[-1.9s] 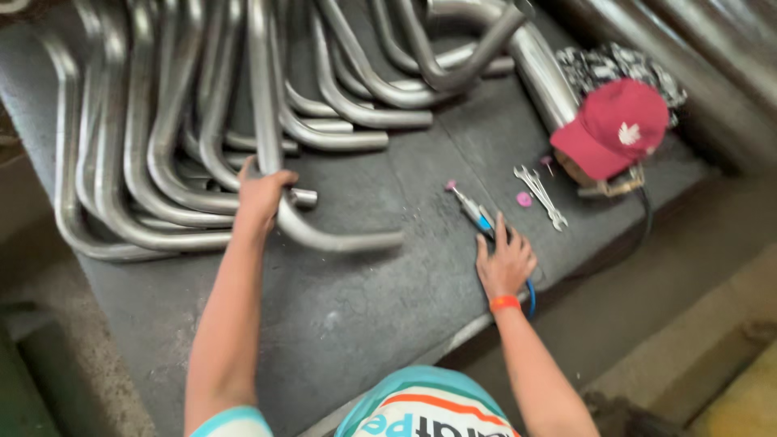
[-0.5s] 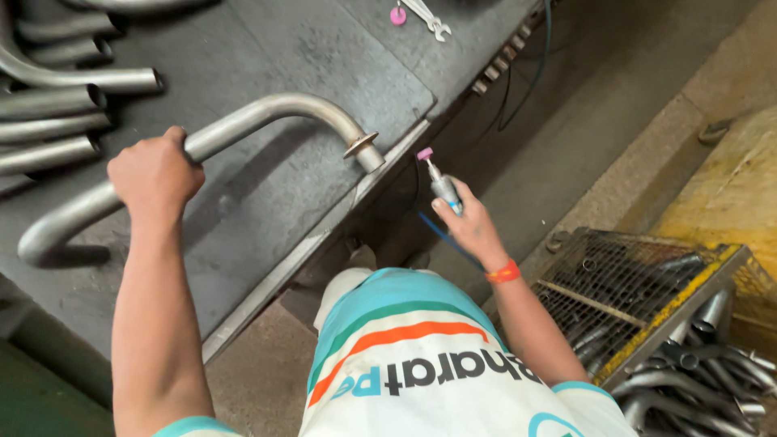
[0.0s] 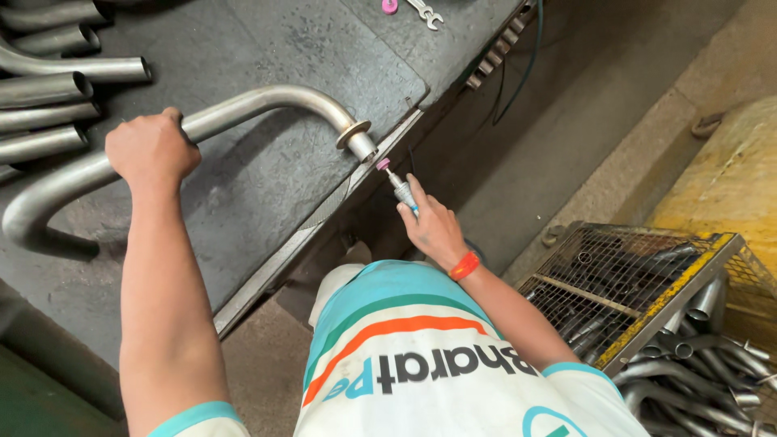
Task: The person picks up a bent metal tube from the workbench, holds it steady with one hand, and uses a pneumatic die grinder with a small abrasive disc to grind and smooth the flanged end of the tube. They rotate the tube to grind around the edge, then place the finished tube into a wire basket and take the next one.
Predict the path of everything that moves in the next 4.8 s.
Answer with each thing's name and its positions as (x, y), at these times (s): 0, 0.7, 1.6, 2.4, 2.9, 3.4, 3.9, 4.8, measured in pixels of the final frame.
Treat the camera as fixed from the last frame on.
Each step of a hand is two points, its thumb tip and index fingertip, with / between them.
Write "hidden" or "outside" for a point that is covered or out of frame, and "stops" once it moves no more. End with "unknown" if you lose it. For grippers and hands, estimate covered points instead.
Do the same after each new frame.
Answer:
pneumatic die grinder with pink disc: (407, 197) (412, 191) (399, 189) stops
right hand: (402, 206)/(411, 173) (395, 207)/(424, 169) (395, 200)/(397, 166) (390, 196)/(391, 165) stops

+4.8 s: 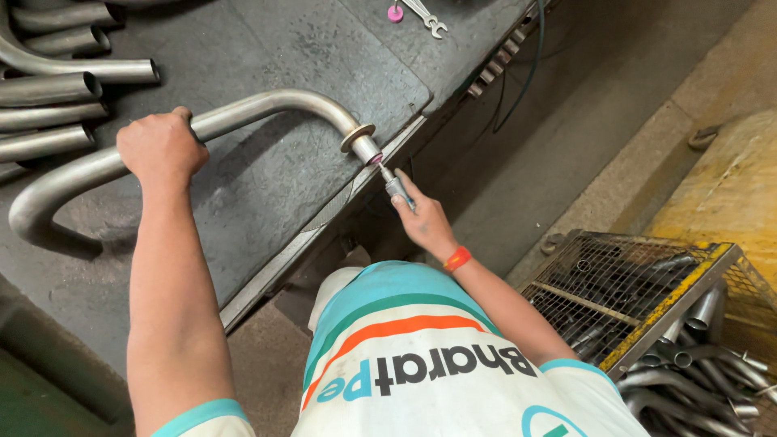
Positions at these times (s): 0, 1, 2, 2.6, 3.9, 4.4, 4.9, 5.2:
pneumatic die grinder with pink disc: (398, 192) (398, 193) (391, 194) (386, 198) (392, 195) (410, 184) (392, 182) (388, 171)
right hand: (395, 197)/(399, 170) (396, 199)/(399, 169) (391, 204)/(391, 171) (385, 206)/(384, 177) (392, 202)/(394, 176) (408, 192)/(412, 165) (391, 190)/(399, 166) (383, 178)/(384, 173)

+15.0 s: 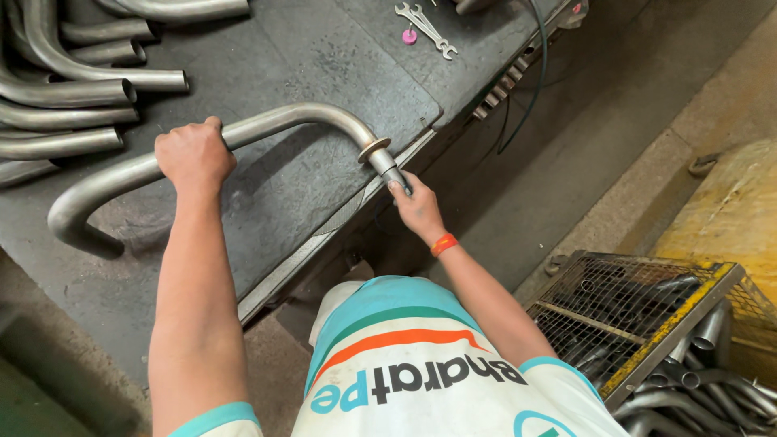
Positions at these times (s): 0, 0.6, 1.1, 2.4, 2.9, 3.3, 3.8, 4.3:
bent steel tube with flange: (237, 134) (237, 134) (237, 135) (60, 72) (212, 156) (208, 162) (193, 150) (196, 153)
pneumatic die grinder with pink disc: (396, 181) (396, 184) (397, 181) (470, 200) (431, 159) (423, 160) (434, 197) (426, 227)
left hand: (212, 151)/(214, 142) (210, 152)/(213, 143) (212, 152)/(213, 142) (98, 65)/(48, 45) (235, 129)/(235, 130) (252, 157)/(238, 127) (205, 137)/(209, 139) (208, 149)/(213, 146)
right hand: (392, 182)/(396, 171) (393, 184)/(399, 172) (393, 181)/(398, 168) (453, 206)/(466, 185) (412, 171)/(435, 156) (405, 170)/(426, 159) (427, 204)/(441, 179) (423, 236)/(430, 206)

